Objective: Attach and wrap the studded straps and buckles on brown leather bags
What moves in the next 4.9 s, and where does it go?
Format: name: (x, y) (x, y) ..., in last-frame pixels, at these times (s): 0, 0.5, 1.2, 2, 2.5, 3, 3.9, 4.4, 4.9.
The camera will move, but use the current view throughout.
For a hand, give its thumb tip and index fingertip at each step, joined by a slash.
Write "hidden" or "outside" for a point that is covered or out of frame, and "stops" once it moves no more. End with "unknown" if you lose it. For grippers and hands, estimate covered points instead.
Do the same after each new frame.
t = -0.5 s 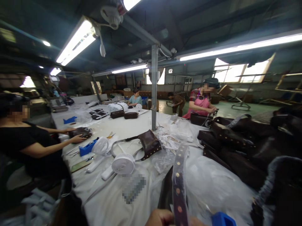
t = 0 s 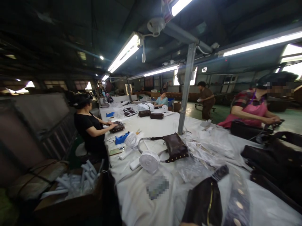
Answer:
brown leather bag with studded strap: hidden (208, 222) (219, 218) (213, 213) (209, 208) (212, 211) (213, 212) (212, 210) (215, 210)

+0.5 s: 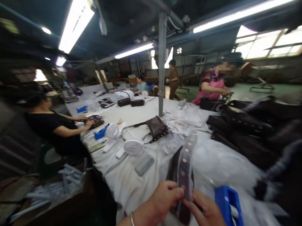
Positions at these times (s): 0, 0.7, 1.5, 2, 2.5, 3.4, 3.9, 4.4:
brown leather bag with studded strap: (179, 179) (187, 173) (184, 171) (180, 169) (183, 170) (184, 171) (185, 169) (186, 168)
left hand: (185, 191)/(185, 199) (192, 199)/(194, 204) (191, 198)/(192, 198) (189, 188)/(186, 193) (192, 194)/(184, 197) (187, 171)/(184, 176) (188, 157)/(187, 163) (187, 181)/(182, 183)
right hand: (186, 204)/(180, 201) (191, 194)/(192, 200) (193, 185)/(192, 193) unknown

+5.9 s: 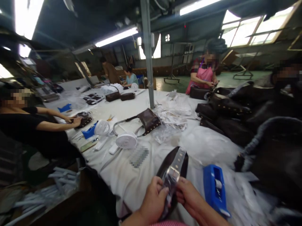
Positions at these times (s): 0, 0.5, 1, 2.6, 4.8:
brown leather bag with studded strap: (173, 175) (175, 172) (176, 169) (170, 162) hidden
left hand: (170, 187)/(165, 187) (174, 188)/(175, 190) (179, 187)/(178, 190) (167, 167)/(165, 177) unknown
right hand: (172, 180)/(174, 186) (177, 183)/(179, 188) (177, 177)/(176, 184) (180, 167)/(177, 177) outside

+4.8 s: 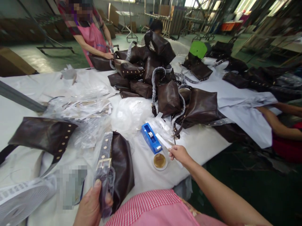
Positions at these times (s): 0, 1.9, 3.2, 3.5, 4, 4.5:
thin flat tan strip: hidden hidden (147, 172) (145, 170) (134, 178) (119, 182)
right hand: (169, 150)/(169, 154) (143, 159)/(138, 157) (142, 158)/(140, 157) (142, 158)/(140, 158) (133, 160)/(134, 158) (121, 184)/(120, 187)

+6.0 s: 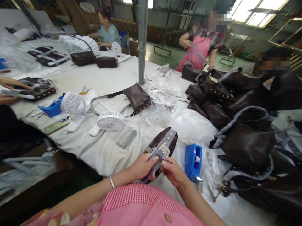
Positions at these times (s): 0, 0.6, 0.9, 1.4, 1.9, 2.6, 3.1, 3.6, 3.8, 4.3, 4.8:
brown leather bag with studded strap: (161, 149) (162, 149) (167, 150) (169, 152) stops
thin flat tan strip: (156, 156) (165, 167) (175, 164) (173, 156) (176, 183) (174, 185) (173, 184) (173, 175) (172, 177) (171, 177) (170, 178)
right hand: (162, 162)/(157, 161) (166, 168)/(164, 169) (174, 170)/(174, 166) (175, 160)/(172, 154) (176, 162)/(174, 161) (180, 171)/(177, 169) (179, 173)/(177, 170) (180, 165)/(178, 164) (178, 167)/(177, 163) (177, 169)/(177, 168) (176, 170)/(175, 170)

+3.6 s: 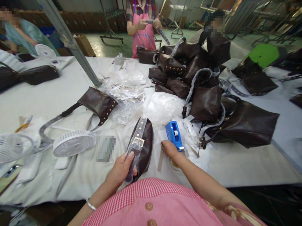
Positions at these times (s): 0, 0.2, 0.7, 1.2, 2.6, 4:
brown leather bag with studded strap: (141, 146) (141, 145) (141, 146) (141, 146) (139, 148) (134, 149)
thin flat tan strip: (161, 159) (161, 161) (161, 162) (159, 163) (146, 157) (140, 159)
right hand: (164, 148)/(162, 147) (163, 149)/(161, 146) (163, 152)/(163, 151) (162, 154)/(161, 153) (155, 159)/(156, 160) (141, 157)/(145, 157)

